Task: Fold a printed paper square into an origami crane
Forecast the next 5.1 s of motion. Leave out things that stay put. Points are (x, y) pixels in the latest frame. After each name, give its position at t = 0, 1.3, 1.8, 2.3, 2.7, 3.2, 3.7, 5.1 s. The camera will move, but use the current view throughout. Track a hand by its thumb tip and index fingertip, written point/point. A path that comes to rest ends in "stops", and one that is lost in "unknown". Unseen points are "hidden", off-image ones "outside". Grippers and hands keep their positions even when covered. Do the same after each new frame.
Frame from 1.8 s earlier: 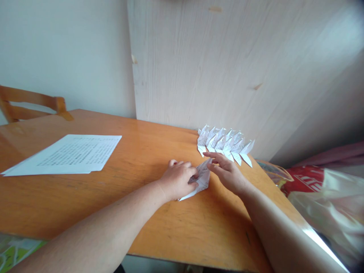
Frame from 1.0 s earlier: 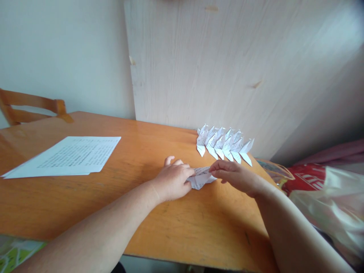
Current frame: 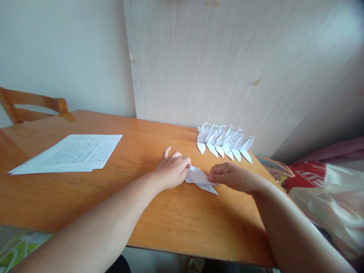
left hand: (186, 168)/(189, 170) (188, 166)/(190, 164) (186, 166)/(187, 160) (193, 170)/(194, 164) (194, 171)/(195, 166) (194, 170)/(196, 164) (189, 173)/(195, 171) (186, 176)/(193, 176)
right hand: (211, 180)/(215, 186) (203, 175)/(201, 177) (204, 172)/(201, 174) (200, 171)/(198, 170) (199, 171)/(198, 171) (199, 171)/(199, 173) (198, 176)/(195, 176) (209, 185)/(203, 182)

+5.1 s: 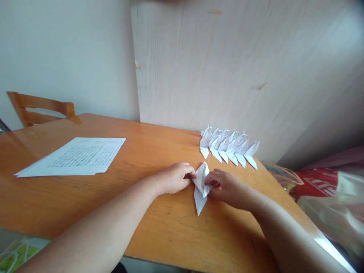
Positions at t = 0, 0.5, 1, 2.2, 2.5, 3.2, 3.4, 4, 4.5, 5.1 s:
left hand: (189, 182)/(196, 182) (194, 181)/(194, 185) (196, 184)/(193, 189) (192, 185)/(198, 187) (190, 189)/(195, 184) (189, 185)/(190, 180) (188, 184)/(192, 179) (187, 181)/(191, 181) (186, 181)/(192, 180) (188, 178)/(193, 179)
right hand: (213, 191)/(206, 188) (212, 190)/(205, 192) (212, 190)/(207, 189) (212, 186)/(203, 178) (210, 181)/(200, 171) (219, 168)/(214, 168) (220, 170)/(218, 168) (219, 160)/(211, 166) (213, 164)/(211, 171) (215, 177)/(212, 179)

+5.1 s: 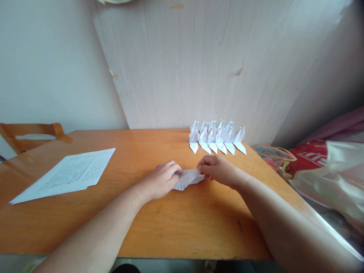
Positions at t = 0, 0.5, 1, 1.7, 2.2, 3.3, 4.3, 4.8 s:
partly folded printed paper crane: (187, 179) (188, 179) (191, 180) (189, 182) (186, 186) stops
left hand: (177, 176)/(182, 176) (184, 177)/(189, 172) (184, 182)/(198, 175) (183, 182)/(181, 176) (184, 179)/(191, 180) (184, 181)/(192, 182) (183, 195)/(190, 184) (184, 198)/(191, 184)
right hand: (202, 170)/(200, 172) (205, 175)/(202, 175) (207, 170)/(207, 173) (203, 182)/(198, 179) (197, 187)/(195, 187) (195, 194)/(196, 197) (192, 200)/(196, 198) (194, 204)/(196, 200)

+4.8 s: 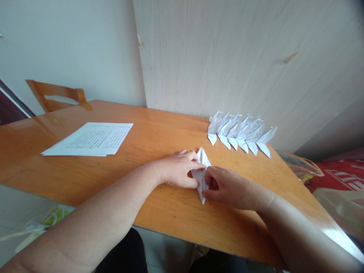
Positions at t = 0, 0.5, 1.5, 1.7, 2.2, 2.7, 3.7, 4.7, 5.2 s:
left hand: (199, 185)/(206, 173) (201, 190)/(207, 174) (204, 194)/(208, 174) (204, 194)/(208, 173) (202, 193)/(208, 164) (195, 174)/(203, 151) (201, 173)/(206, 177) (203, 184)/(211, 176) (203, 184)/(211, 175)
right hand: (208, 193)/(211, 190) (208, 196)/(210, 191) (208, 199)/(209, 192) (207, 195)/(209, 191) (206, 199)/(209, 190) (206, 199)/(211, 190) (206, 198)/(211, 189) (220, 189)/(214, 184) (224, 193)/(218, 193)

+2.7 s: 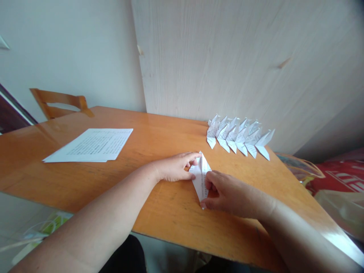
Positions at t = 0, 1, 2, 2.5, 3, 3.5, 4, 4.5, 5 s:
left hand: (195, 178)/(203, 155) (201, 177)/(206, 181) (203, 189)/(210, 180) (203, 188)/(211, 179) (202, 189)/(211, 178) (202, 191)/(209, 182) (203, 191)/(207, 149) (199, 177)/(205, 157) (192, 171)/(202, 166)
right hand: (206, 204)/(211, 195) (206, 202)/(211, 194) (220, 193)/(214, 188) (224, 197)/(218, 197) (219, 216)/(215, 218) (215, 178)/(214, 183) (205, 167)/(202, 164) (201, 171)/(196, 166) (199, 173)/(196, 169)

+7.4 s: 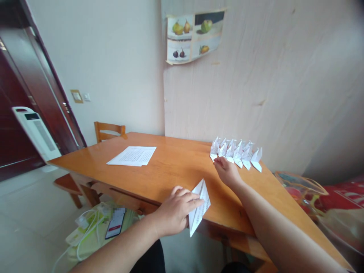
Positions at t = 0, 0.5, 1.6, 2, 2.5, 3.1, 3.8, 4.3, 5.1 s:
partly folded printed paper crane: (198, 206) (179, 189) (168, 218) (167, 217) (168, 220) (170, 222) (167, 219) (174, 205) (164, 215)
left hand: (194, 217)/(206, 205) (174, 182)/(184, 177) (166, 214)/(175, 208) (164, 218)/(171, 210) (160, 216)/(165, 223) (165, 220)/(170, 222) (164, 220)/(167, 223) (159, 214)/(164, 212) (154, 214)/(158, 213)
right hand: (215, 164)/(214, 163) (195, 173)/(193, 183) (175, 210)/(181, 216) (166, 228)/(167, 216) (166, 231)/(165, 220) (176, 213)/(185, 222) (165, 236)/(164, 226) (181, 220)/(180, 222) (173, 236)/(178, 204)

